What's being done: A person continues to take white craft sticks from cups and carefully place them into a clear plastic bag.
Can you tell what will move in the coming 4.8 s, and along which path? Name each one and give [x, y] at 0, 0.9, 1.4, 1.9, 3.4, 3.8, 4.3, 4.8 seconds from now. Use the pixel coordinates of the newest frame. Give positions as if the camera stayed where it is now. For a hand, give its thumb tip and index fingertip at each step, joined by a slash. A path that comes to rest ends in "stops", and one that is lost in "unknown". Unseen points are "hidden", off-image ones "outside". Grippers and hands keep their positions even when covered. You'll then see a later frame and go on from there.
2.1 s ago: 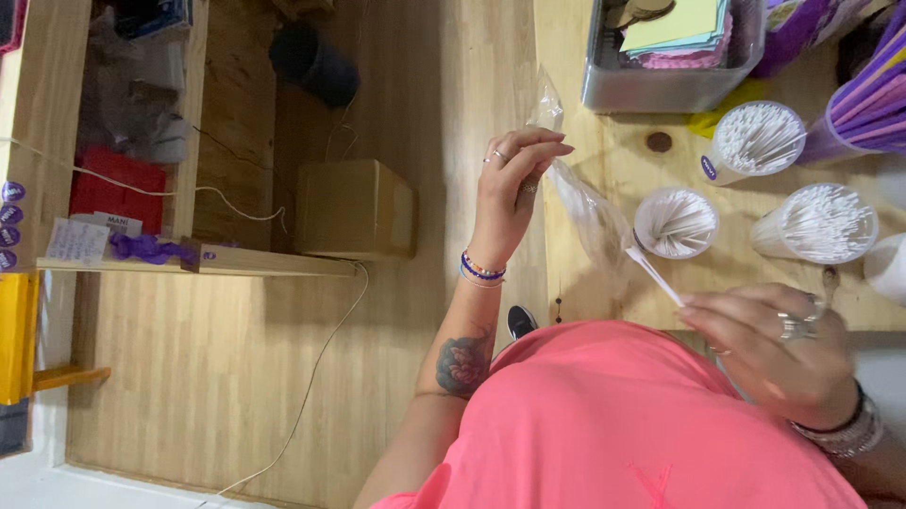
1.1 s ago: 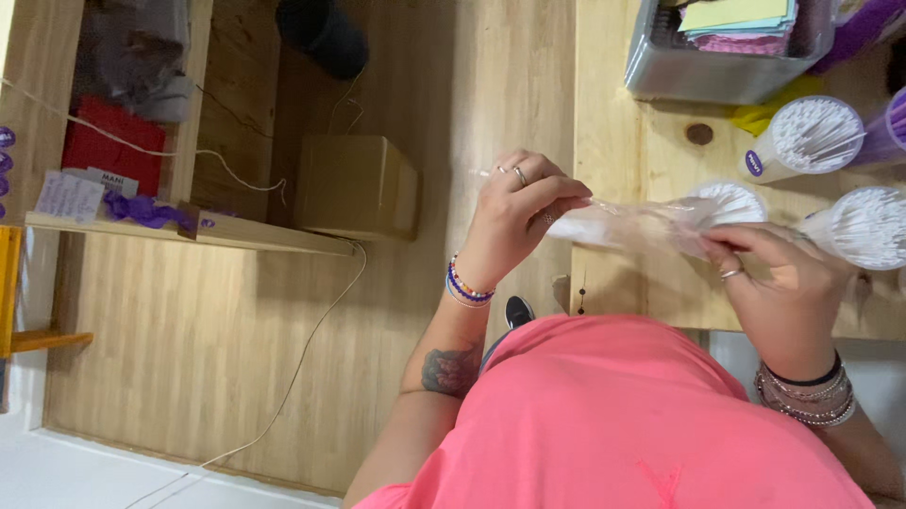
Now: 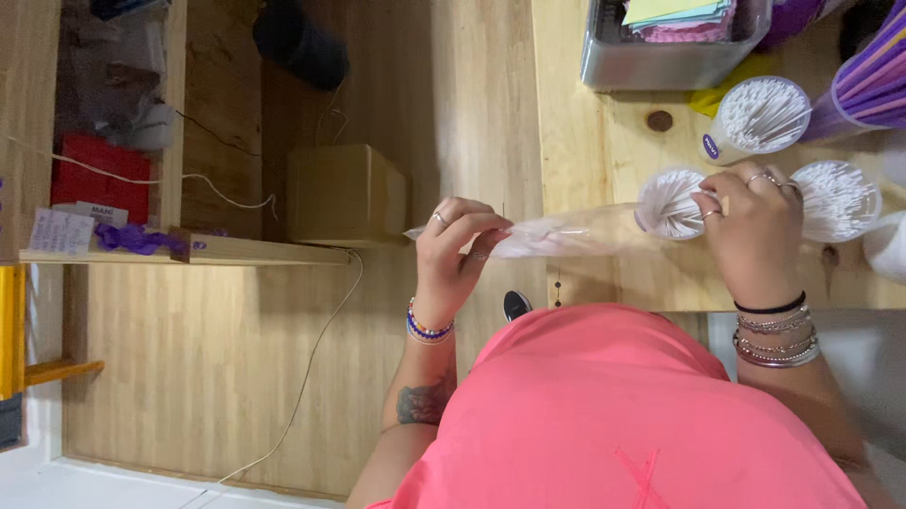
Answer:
white craft stick: hidden [718, 198] [604, 227] hidden hidden hidden hidden hidden
white craft stick: hidden hidden hidden hidden hidden hidden [681, 193] [713, 187]
left hand: [500, 222]/[506, 227] [496, 234]/[503, 238] [520, 236]/[522, 236] [500, 230]/[503, 235] [512, 239]/[514, 239] [499, 234]/[503, 237] stops
right hand: [700, 200]/[706, 193] [754, 183]/[764, 183] [652, 230]/[649, 227] [673, 202]/[683, 188] [680, 209]/[680, 207] [656, 192]/[663, 190] [695, 178]/[699, 181] [748, 169]/[747, 180]

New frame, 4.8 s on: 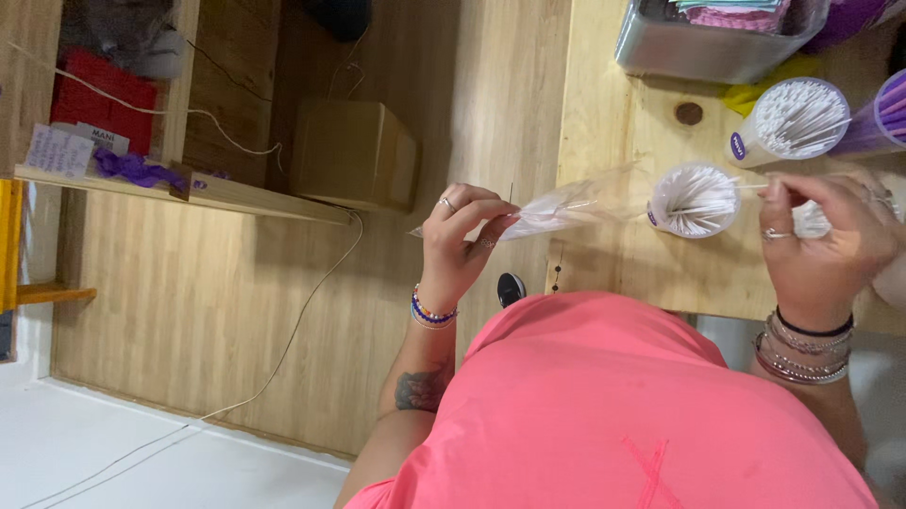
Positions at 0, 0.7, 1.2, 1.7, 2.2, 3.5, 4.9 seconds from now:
clear plastic bag: [555, 211] [562, 212] [555, 203] [555, 216] [538, 238] [459, 195] [531, 227]
white craft stick: hidden hidden hidden [704, 196] [724, 195] [539, 190] [583, 228]
left hand: [510, 210]/[513, 212] [520, 220]/[524, 221] [512, 211]/[514, 213] [511, 223]/[514, 225] [498, 257]/[500, 257] [428, 207]/[425, 207] [498, 240]/[499, 240]
right hand: [776, 174]/[773, 186] [684, 192]/[688, 188] [701, 187]/[714, 185] [723, 178]/[729, 188] [762, 172]/[768, 179] [571, 191]/[566, 190] [609, 218]/[604, 216]

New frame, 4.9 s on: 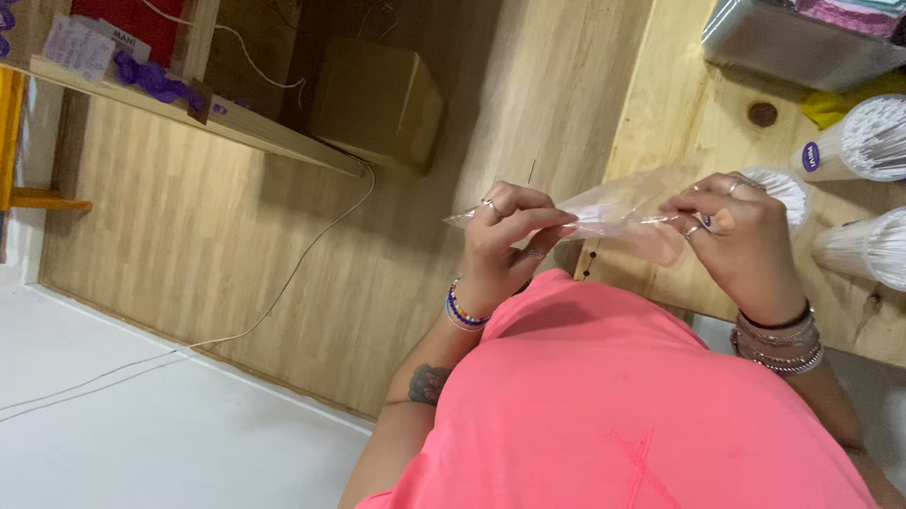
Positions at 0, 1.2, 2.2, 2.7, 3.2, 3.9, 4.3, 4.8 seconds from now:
clear plastic bag: [606, 212] [567, 217] [570, 196] [581, 211] [618, 198] [698, 238] [686, 268] [694, 210]
white craft stick: hidden hidden [767, 189] [661, 208] hidden hidden hidden hidden
left hand: [565, 220]/[569, 220] [511, 214]/[507, 218] [524, 203]/[523, 206] [533, 215]/[530, 219] [563, 220]/[562, 212] [635, 218]/[635, 208] [596, 250]/[583, 174] [628, 230]/[631, 234]
right hand: [670, 214]/[666, 211] [772, 207]/[787, 196] [827, 188]/[842, 198] [717, 219]/[695, 205] [635, 207]/[632, 198] [731, 257]/[736, 255] [742, 288]/[744, 274] [727, 267]/[724, 251]

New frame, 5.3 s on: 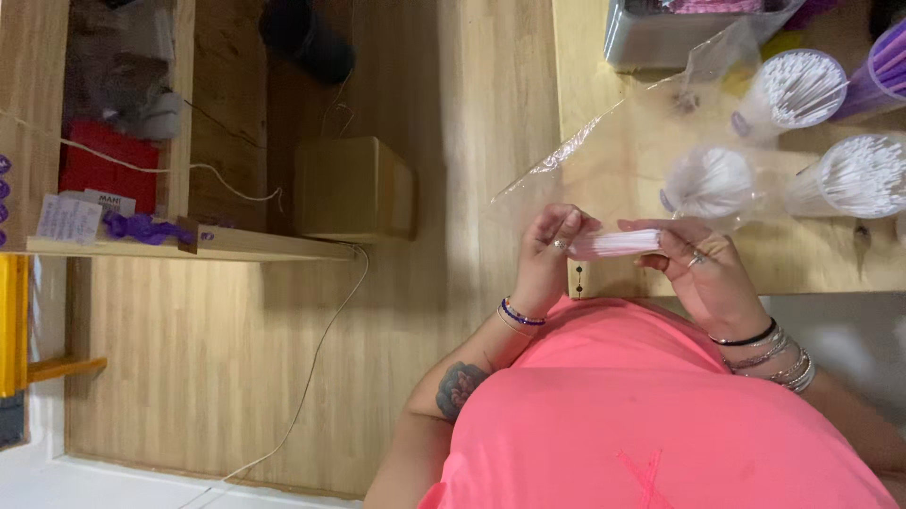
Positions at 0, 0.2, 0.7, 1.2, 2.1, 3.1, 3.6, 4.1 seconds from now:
clear plastic bag: [637, 177] [637, 180] [606, 206] [571, 231] [542, 213] [593, 222] [599, 225] [592, 229]
white craft stick: hidden hidden hidden hidden hidden [766, 212] [625, 226] hidden
left hand: [577, 216]/[582, 225] [573, 219]/[582, 229] [524, 228]/[503, 196] [494, 214]/[492, 200] [495, 212]/[507, 213] [533, 238]/[552, 245] [549, 241]/[571, 251] [542, 236]/[556, 244]
right hand: [666, 238]/[644, 229] [655, 237]/[623, 227] [648, 253]/[630, 243] [603, 265]/[592, 262] [737, 190]/[750, 181] [823, 202]/[824, 221] [668, 221]/[667, 222] [688, 208]/[685, 206]

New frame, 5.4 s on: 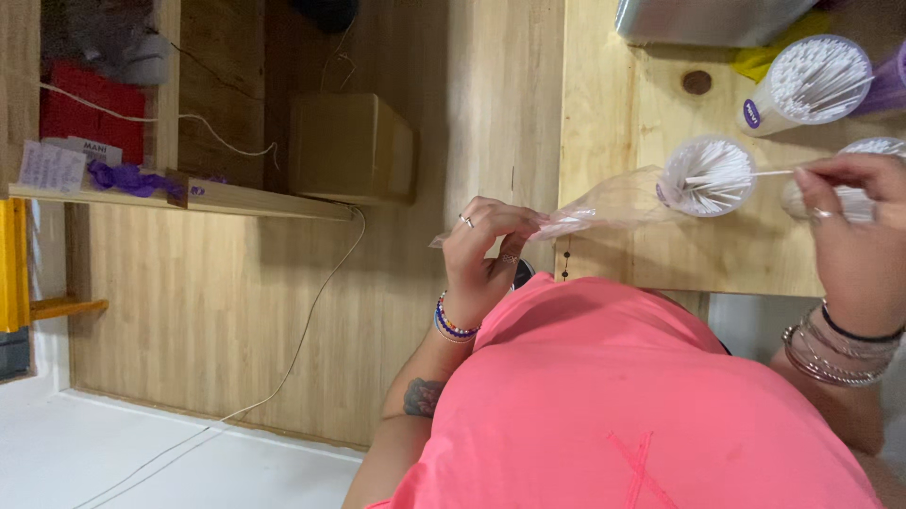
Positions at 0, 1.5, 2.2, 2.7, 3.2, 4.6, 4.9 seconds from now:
clear plastic bag: [583, 213] [582, 222] [589, 227] [594, 230] [595, 226] [583, 229] [586, 231]
white craft stick: hidden [704, 178] [614, 225] hidden hidden hidden hidden
white craft stick: hidden hidden hidden hidden hidden [675, 213] [622, 221]
left hand: [519, 222]/[533, 232] [520, 229]/[540, 236] [533, 235]/[555, 246] [530, 236]/[550, 243] stops
right hand: [804, 172]/[818, 171] [719, 173]/[738, 170] [647, 225]/[658, 218] [730, 178]/[742, 163] [695, 150]/[710, 148] [710, 207]/[732, 209] [658, 216]/[669, 215]

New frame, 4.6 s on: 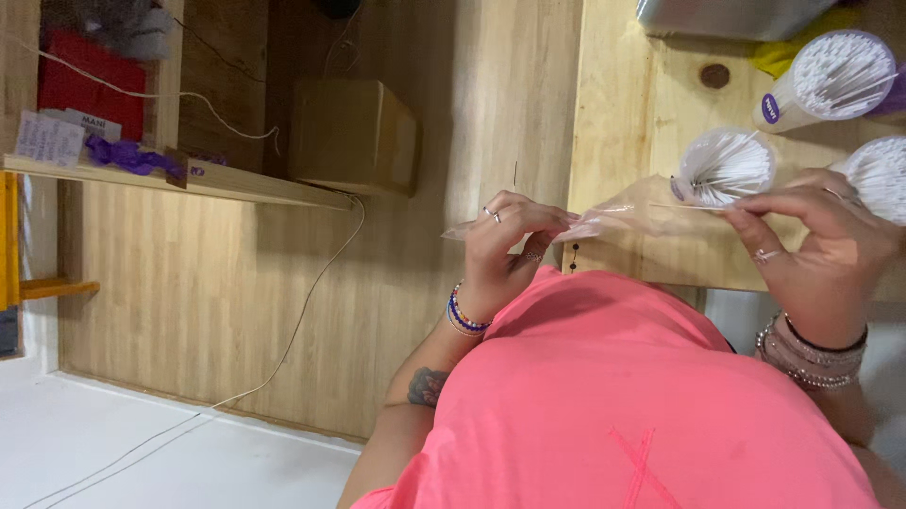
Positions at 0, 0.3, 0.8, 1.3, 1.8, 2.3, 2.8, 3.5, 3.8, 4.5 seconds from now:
clear plastic bag: [600, 219] [603, 221] [600, 215] [601, 225] [592, 217] [586, 225] [582, 206] stops
white craft stick: [691, 208] [637, 214] hidden hidden hidden hidden hidden hidden hidden hidden
white craft stick: hidden hidden hidden [729, 157] [746, 212] [601, 214] hidden hidden hidden hidden
white craft stick: hidden hidden hidden hidden hidden hidden hidden hidden [737, 166] [759, 188]
left hand: [544, 221]/[564, 226] [548, 222]/[567, 228] [546, 220]/[562, 226] [533, 229]/[555, 244] [524, 226]/[548, 239] [533, 223]/[550, 237] [524, 218]/[534, 233] stops
right hand: [728, 202]/[750, 205] [674, 210]/[685, 209] [760, 174]/[769, 173] [750, 139]/[757, 139] [805, 201]/[798, 214] [648, 236]/[631, 211] [771, 180]/[776, 172] [730, 153]/[747, 153] [763, 152]/[786, 155] [836, 178]/[843, 197]

